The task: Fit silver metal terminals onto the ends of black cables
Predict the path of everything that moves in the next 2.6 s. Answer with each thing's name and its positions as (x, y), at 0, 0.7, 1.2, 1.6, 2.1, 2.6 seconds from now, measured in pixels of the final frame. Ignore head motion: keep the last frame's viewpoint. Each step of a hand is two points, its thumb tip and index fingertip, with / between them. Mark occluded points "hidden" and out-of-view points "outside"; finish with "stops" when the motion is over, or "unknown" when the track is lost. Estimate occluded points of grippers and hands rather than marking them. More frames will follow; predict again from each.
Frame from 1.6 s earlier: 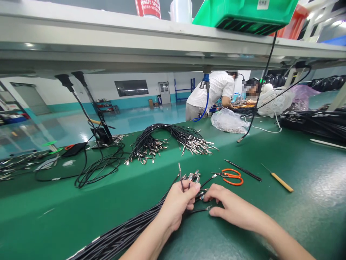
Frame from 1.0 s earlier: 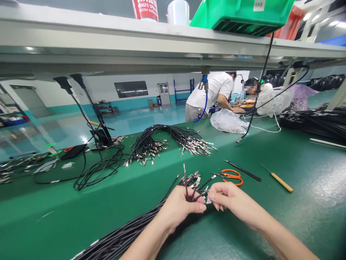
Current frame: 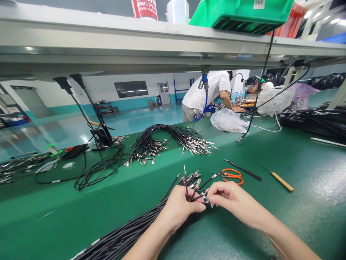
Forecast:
black cable with silver terminals: (200, 201) (200, 200) (183, 181) (201, 193) (195, 190) (195, 190)
left hand: (208, 209)/(204, 205) (207, 207)/(203, 202) (197, 187)/(191, 187) (202, 199)/(202, 200) (199, 193)/(196, 197) (199, 193)/(197, 194)
right hand: (211, 199)/(211, 204) (209, 200)/(210, 192) (213, 192)/(208, 187) (212, 189)/(210, 185) (208, 188)/(214, 196) (204, 188)/(204, 191)

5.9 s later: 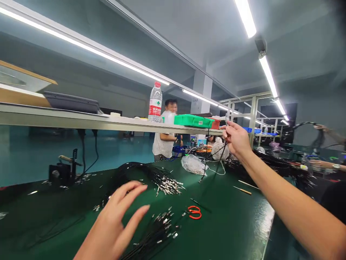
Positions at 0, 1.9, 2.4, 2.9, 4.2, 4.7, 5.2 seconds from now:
black cable with silver terminals: (222, 153) hidden (134, 160) (144, 160) hidden hidden hidden
black cable with silver terminals: hidden hidden hidden hidden (161, 251) (170, 232) (170, 225)

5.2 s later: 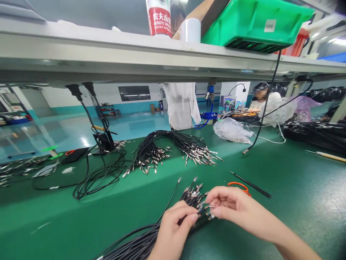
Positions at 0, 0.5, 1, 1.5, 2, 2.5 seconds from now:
left hand: (198, 214)/(202, 222) (194, 211)/(197, 224) (195, 210)/(197, 225) (195, 211)/(196, 225) (194, 208)/(195, 222) (193, 209)/(194, 222)
right hand: (212, 210)/(208, 207) (210, 208)/(213, 216) (210, 209)/(212, 215) (207, 209)/(209, 216) (208, 213)/(210, 216) (207, 205)/(208, 212)

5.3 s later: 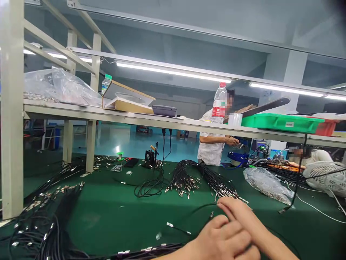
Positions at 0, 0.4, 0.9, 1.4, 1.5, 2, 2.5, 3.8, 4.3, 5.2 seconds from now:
black cable with silver terminals: (203, 207) (204, 191) (186, 179) (208, 157) (207, 161) (205, 157) hidden hidden hidden hidden
black cable with silver terminals: hidden hidden hidden hidden hidden hidden (221, 255) (242, 248) stops
left hand: (242, 251)/(249, 243) (163, 188)/(164, 195) unknown
right hand: (220, 204)/(221, 213) (253, 223)/(259, 232) (297, 228)/(311, 239) (288, 206)/(280, 204) (259, 196)/(251, 192) (224, 172)/(221, 163) outside (248, 246)/(253, 257) stops

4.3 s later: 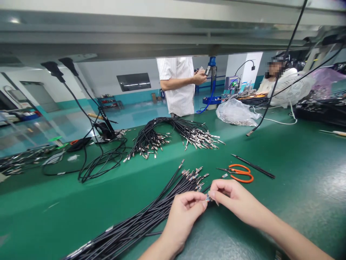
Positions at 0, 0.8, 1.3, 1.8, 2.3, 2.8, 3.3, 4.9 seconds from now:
black cable with silver terminals: (204, 200) (203, 201) (206, 206) (190, 205) (206, 203) stops
left hand: (211, 202)/(209, 201) (207, 203)/(209, 206) (212, 211)/(216, 212) unknown
right hand: (211, 194)/(217, 203) (209, 193)/(217, 203) (215, 199)/(220, 208) (215, 196)/(213, 197) (213, 192)/(218, 200) stops

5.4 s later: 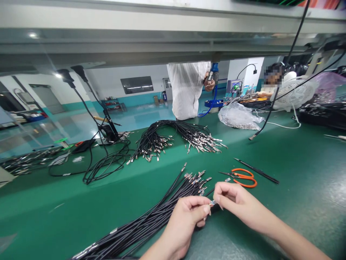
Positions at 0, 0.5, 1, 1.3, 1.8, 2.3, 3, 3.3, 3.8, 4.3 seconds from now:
black cable with silver terminals: (208, 206) (187, 208) (184, 210) (214, 205) (157, 212) (159, 212) (156, 212) stops
left hand: (213, 208)/(213, 206) outside unknown
right hand: (215, 197)/(221, 205) (224, 182)/(223, 185) (232, 180)/(234, 185) (226, 194)/(232, 199) (228, 183)/(225, 188) (221, 185)/(229, 200) (219, 189)/(223, 202) (219, 190)/(226, 204) (217, 190)/(225, 207) (215, 188)/(221, 206)

